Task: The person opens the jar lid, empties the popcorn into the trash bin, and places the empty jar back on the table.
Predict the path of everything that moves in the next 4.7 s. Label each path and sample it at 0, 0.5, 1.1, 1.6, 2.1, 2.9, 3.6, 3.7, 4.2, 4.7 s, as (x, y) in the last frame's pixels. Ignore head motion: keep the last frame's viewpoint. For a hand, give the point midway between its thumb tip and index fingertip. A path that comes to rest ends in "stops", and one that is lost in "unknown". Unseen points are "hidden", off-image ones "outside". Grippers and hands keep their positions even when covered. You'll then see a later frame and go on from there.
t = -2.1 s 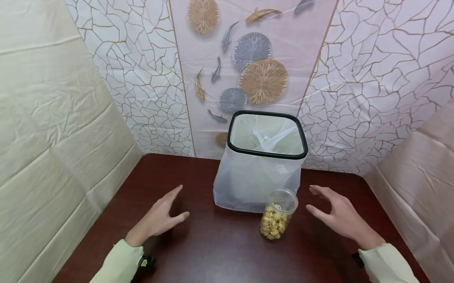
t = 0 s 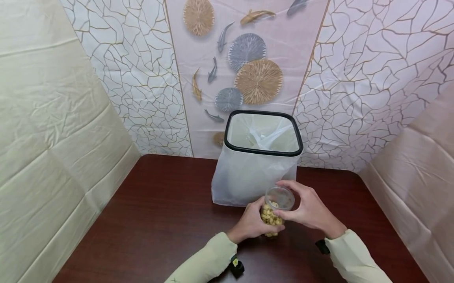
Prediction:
clear plastic jar: (274, 213) (269, 212) (244, 212) (217, 207) (214, 206) (224, 213) (218, 208) stops
clear round jar lid: (279, 197) (279, 201) (262, 207) (246, 206) (244, 205) (246, 209) (244, 206) stops
yellow popcorn: (271, 217) (263, 217) (237, 216) (214, 209) (212, 208) (219, 215) stops
left hand: (284, 213) (277, 214) (252, 212) (229, 202) (226, 201) (230, 210) stops
right hand: (279, 197) (277, 201) (266, 205) (248, 203) (245, 205) (248, 208) (249, 203) (248, 203) (251, 201) (249, 205)

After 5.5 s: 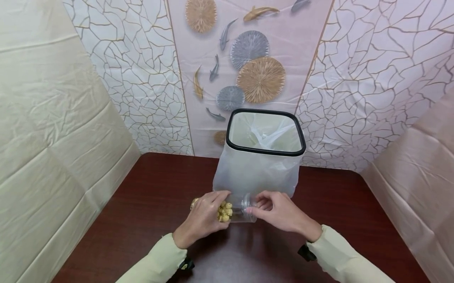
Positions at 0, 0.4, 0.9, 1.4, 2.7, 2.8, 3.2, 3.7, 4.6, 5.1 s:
clear plastic jar: (223, 208) (224, 208) (216, 207) (207, 207) (190, 155) (192, 148) (197, 128) (200, 119) (220, 115) (222, 101)
clear round jar lid: (250, 208) (255, 206) (278, 211) (290, 231) (293, 236) stops
yellow popcorn: (222, 211) (223, 211) (210, 210) (201, 211) (184, 159) (185, 152) (192, 133) (199, 125) (237, 127) (240, 134)
left hand: (234, 206) (234, 205) (222, 204) (212, 206) (196, 157) (196, 149) (203, 128) (211, 119) (230, 111) (246, 106)
right hand: (254, 205) (256, 205) (278, 209) (292, 228) (313, 146) (309, 142) (295, 137) stops

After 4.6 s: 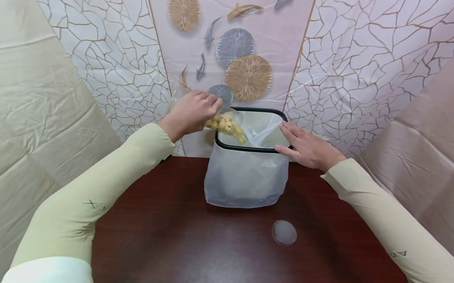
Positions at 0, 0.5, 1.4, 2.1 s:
clear plastic jar: (207, 114) (208, 100) (208, 106) (185, 156)
left hand: (217, 110) (233, 105) (209, 110) (195, 153)

